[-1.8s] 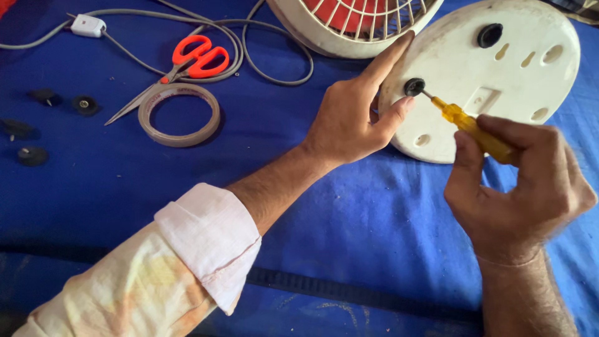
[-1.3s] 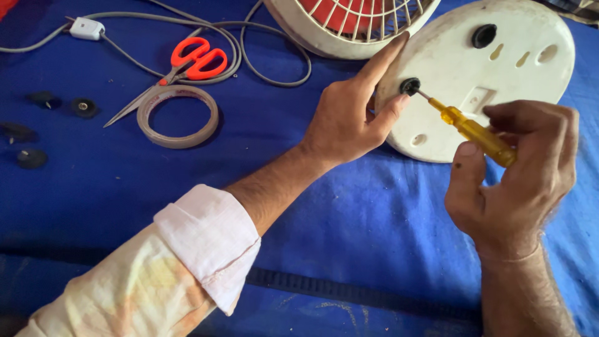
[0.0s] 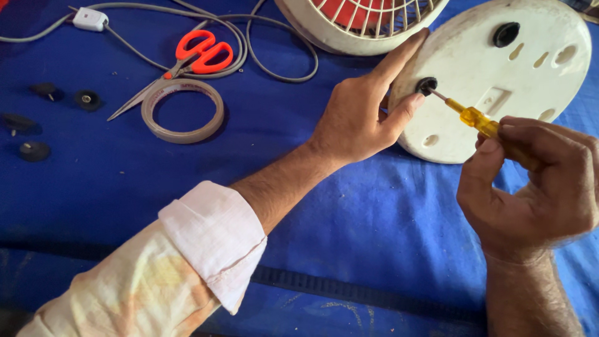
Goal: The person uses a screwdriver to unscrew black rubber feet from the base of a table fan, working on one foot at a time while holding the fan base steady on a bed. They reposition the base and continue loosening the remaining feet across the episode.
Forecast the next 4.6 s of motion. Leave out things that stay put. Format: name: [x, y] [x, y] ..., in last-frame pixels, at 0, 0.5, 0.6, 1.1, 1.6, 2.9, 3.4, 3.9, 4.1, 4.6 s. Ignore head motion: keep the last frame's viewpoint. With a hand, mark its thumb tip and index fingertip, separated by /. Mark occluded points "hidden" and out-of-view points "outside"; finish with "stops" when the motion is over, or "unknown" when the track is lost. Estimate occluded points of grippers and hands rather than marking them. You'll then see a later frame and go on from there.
yellow screwdriver: [485, 125] [484, 124] [482, 127] [481, 122] [479, 125] [481, 120] [473, 124] stops
left hand: [421, 101]/[413, 32] [419, 100]/[412, 35] [419, 100]/[416, 33] [410, 109]/[414, 31] [405, 114]/[413, 33] [404, 117]/[411, 22] [405, 118]/[411, 24] [403, 121]/[408, 25] stops
right hand: [494, 142]/[520, 134] [500, 144]/[509, 143] [493, 144]/[507, 140] [497, 153]/[514, 138] [493, 152]/[508, 141] [496, 139]/[517, 116] [474, 140]/[512, 131] [471, 141]/[501, 135] [466, 135]/[499, 137] [477, 146]/[500, 145]

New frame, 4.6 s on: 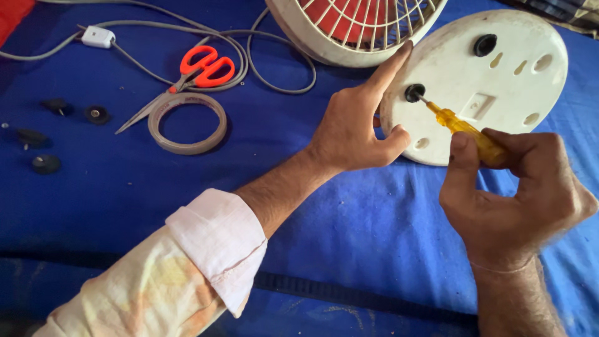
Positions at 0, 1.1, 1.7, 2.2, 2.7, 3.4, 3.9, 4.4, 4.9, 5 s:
yellow screwdriver: [461, 129] [443, 146] [442, 143] [454, 144] [457, 150] [455, 147] [460, 149] [468, 145] [458, 149] [460, 149]
left hand: [399, 131]/[402, 39] [403, 123]/[411, 40] [401, 131]/[402, 45] [399, 130]/[402, 46] [400, 122]/[402, 46] [401, 114]/[399, 58] [407, 112]/[403, 55] [411, 114]/[408, 54] [412, 112]/[407, 60] [409, 111]/[406, 64]
right hand: [469, 153]/[491, 152] [442, 160]/[451, 142] [438, 156]/[464, 144] [452, 146]/[477, 161] [451, 144]/[474, 152] [457, 155]/[477, 147] [458, 148]/[481, 149] [461, 152]/[493, 155] [463, 150]/[482, 163] [466, 153]/[486, 147]

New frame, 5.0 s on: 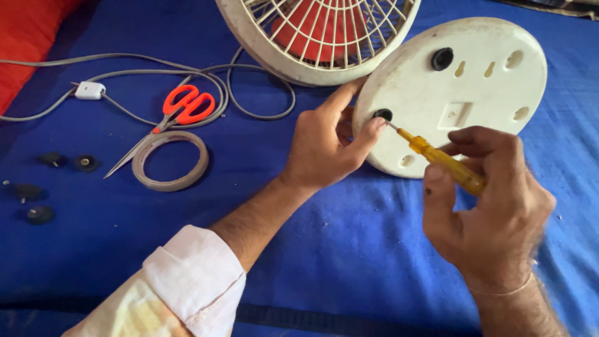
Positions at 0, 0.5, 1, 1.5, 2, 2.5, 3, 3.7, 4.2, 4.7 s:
yellow screwdriver: [435, 156] [434, 159] [430, 153] [429, 157] [431, 159] [475, 158] [495, 171] [473, 194] [456, 213] outside
white table fan with oval base: [451, 97] [453, 98] [452, 97] [453, 97] [452, 97] [442, 98] [418, 99] [444, 91] [442, 63] [418, 114]
left hand: [382, 123]/[373, 76] [385, 124]/[374, 73] [384, 122]/[372, 73] [385, 124]/[372, 72] [388, 121]/[377, 71] [368, 128]/[358, 103] [336, 87]/[313, 52] [369, 116]/[353, 51] [354, 106]/[355, 80] [350, 127]/[352, 99]
right hand: [442, 160]/[461, 151] [428, 160]/[457, 163] [437, 164]/[454, 165] [429, 163]/[453, 160] [432, 161]/[465, 170] [509, 137]/[512, 162] [554, 136]/[532, 140] [493, 74]/[501, 41] [441, 157]/[428, 160] outside

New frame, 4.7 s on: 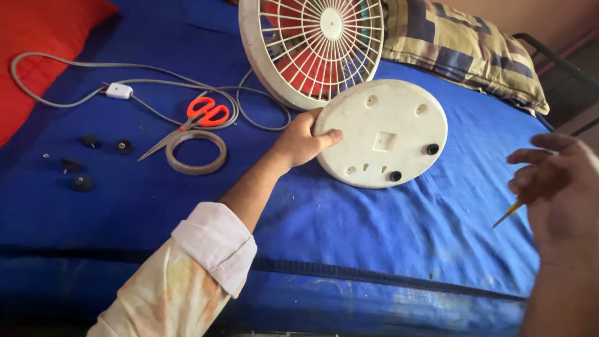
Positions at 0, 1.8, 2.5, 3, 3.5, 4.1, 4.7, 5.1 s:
yellow screwdriver: [526, 197] hidden hidden hidden [412, 102] [425, 111] [419, 117] [418, 115]
white table fan with oval base: [381, 134] [355, 142] [385, 134] [385, 134] [385, 134] [387, 133] stops
black rubber foot: [90, 141] [90, 141] hidden hidden hidden [381, 133] [375, 130] [376, 124]
left hand: [341, 134]/[341, 118] [337, 101]/[324, 108] [133, 108]/[113, 96] [132, 118]/[125, 103] [388, 88]/[416, 45] [371, 108]/[362, 76] [375, 113]/[363, 78] [375, 105]/[365, 79]

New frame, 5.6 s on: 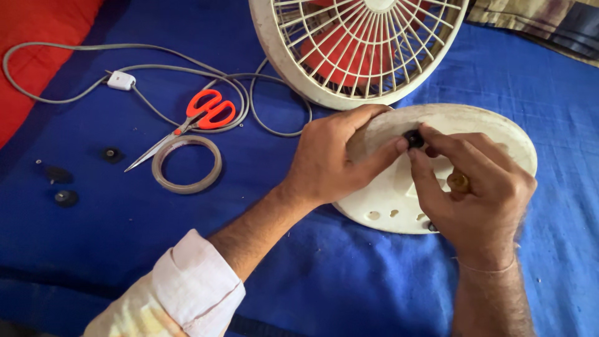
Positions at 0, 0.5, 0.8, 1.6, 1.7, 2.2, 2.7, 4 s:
yellow screwdriver: [459, 182] [458, 179] [463, 179] [560, 183] [542, 193] [588, 181] [566, 179] [543, 194]
white table fan with oval base: [431, 169] [429, 169] [430, 168] [457, 154] [466, 164] [482, 154] stops
black rubber foot: [413, 139] [411, 137] [414, 136] [421, 130] [449, 141] [464, 133] stops
left hand: [405, 146]/[391, 110] [402, 141]/[392, 116] [405, 147]/[399, 115] [418, 139]/[405, 114] [442, 146]/[427, 120] [460, 140]/[446, 115] stops
right hand: [417, 151]/[426, 126] [413, 145]/[427, 122] [419, 149]/[432, 126] [550, 175]/[541, 165] [573, 181]/[563, 168] [584, 170]/[583, 170] outside/[592, 197] [552, 195]/[562, 192]

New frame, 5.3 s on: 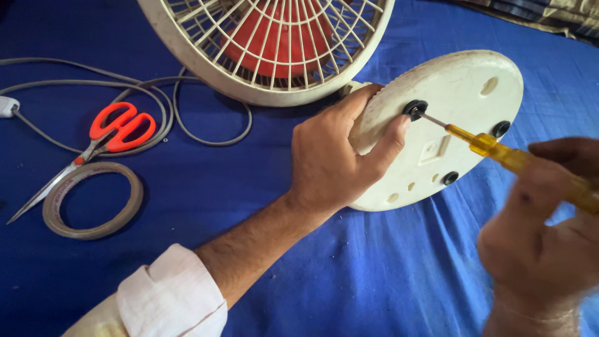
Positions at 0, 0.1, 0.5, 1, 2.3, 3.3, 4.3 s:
yellow screwdriver: [505, 155] [504, 158] [495, 154] [507, 148] [499, 157] [494, 145] [497, 154]
right hand: [536, 192]/[525, 179] [551, 201]/[525, 178] [545, 199]/[546, 176] [528, 191]/[542, 170] [513, 189]/[537, 177] [526, 198]/[544, 173] [524, 190]/[540, 168]

